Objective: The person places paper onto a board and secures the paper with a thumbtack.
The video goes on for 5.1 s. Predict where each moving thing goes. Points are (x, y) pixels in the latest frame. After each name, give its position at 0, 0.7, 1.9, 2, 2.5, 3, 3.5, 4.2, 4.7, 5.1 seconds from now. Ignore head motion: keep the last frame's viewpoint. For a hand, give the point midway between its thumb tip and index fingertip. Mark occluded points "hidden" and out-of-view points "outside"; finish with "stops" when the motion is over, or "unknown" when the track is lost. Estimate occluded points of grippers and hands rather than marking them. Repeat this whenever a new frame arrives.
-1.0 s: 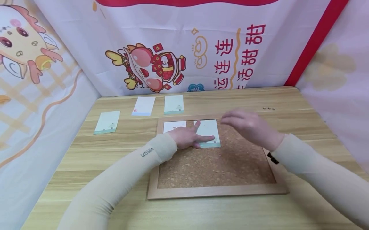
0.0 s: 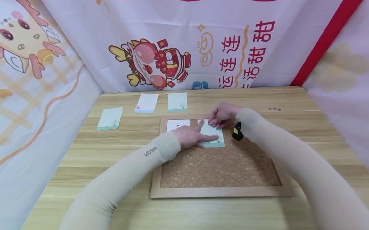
left hand: (208, 142) (208, 142) (208, 138) (208, 139) (207, 134) (208, 141) (208, 140) (207, 132) (208, 138) (207, 132)
right hand: (208, 122) (206, 123) (207, 121) (206, 121) (205, 122) (207, 123) (206, 124) (207, 122) (207, 123) (228, 120)

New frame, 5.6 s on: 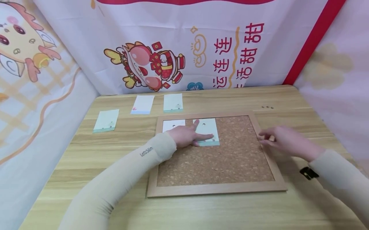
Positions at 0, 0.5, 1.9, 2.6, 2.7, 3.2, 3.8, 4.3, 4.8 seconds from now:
pale green note paper: (106, 121) (106, 121) (111, 122) (109, 122) (108, 121) (108, 117) (134, 107) (169, 120) (201, 129)
left hand: (203, 140) (204, 139) (117, 110) (103, 126) (102, 126) (99, 119) (125, 107) (157, 121) (188, 130)
right hand: (256, 139) (264, 152) stops

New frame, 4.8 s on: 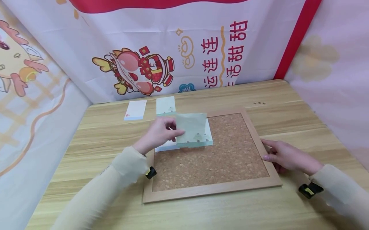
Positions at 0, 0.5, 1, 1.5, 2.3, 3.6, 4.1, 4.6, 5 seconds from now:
pale green note paper: (191, 130) (220, 126) (233, 124) (234, 127) stops
left hand: (179, 132) (208, 130) (221, 127) (221, 130) (220, 130) (230, 133) stops
right hand: (257, 149) (257, 148) (257, 147) (256, 147) (257, 148) (257, 146) (263, 105) (259, 103) (260, 104)

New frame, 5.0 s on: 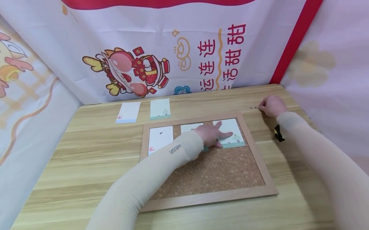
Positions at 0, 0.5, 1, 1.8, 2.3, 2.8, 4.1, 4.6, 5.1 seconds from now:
small metal thumbtack: (259, 107) hidden hidden hidden hidden hidden (226, 123) (224, 126) (223, 126)
right hand: (256, 108) (261, 108) (256, 103) (237, 114) (228, 134) (221, 166) (225, 123) (223, 125) (223, 125)

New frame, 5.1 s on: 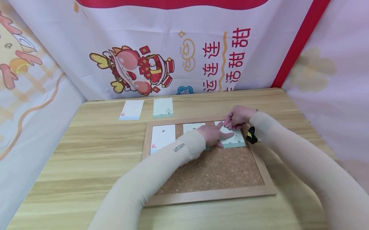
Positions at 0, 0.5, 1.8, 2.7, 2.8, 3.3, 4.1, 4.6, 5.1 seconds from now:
right hand: (225, 126) (225, 126) (225, 127) (231, 123) (238, 124) (243, 139) stops

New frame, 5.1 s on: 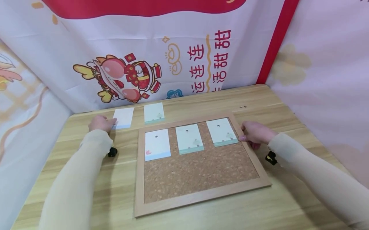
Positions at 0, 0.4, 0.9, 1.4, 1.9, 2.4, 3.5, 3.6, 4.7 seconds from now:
white note paper with blue border: (122, 118) (123, 118) (124, 118) (122, 117) (115, 116) (119, 125) (162, 162) (163, 165) (159, 173)
left hand: (110, 119) (118, 121) (119, 121) (114, 120) (105, 116) (108, 129) (147, 165) (149, 166) (145, 173)

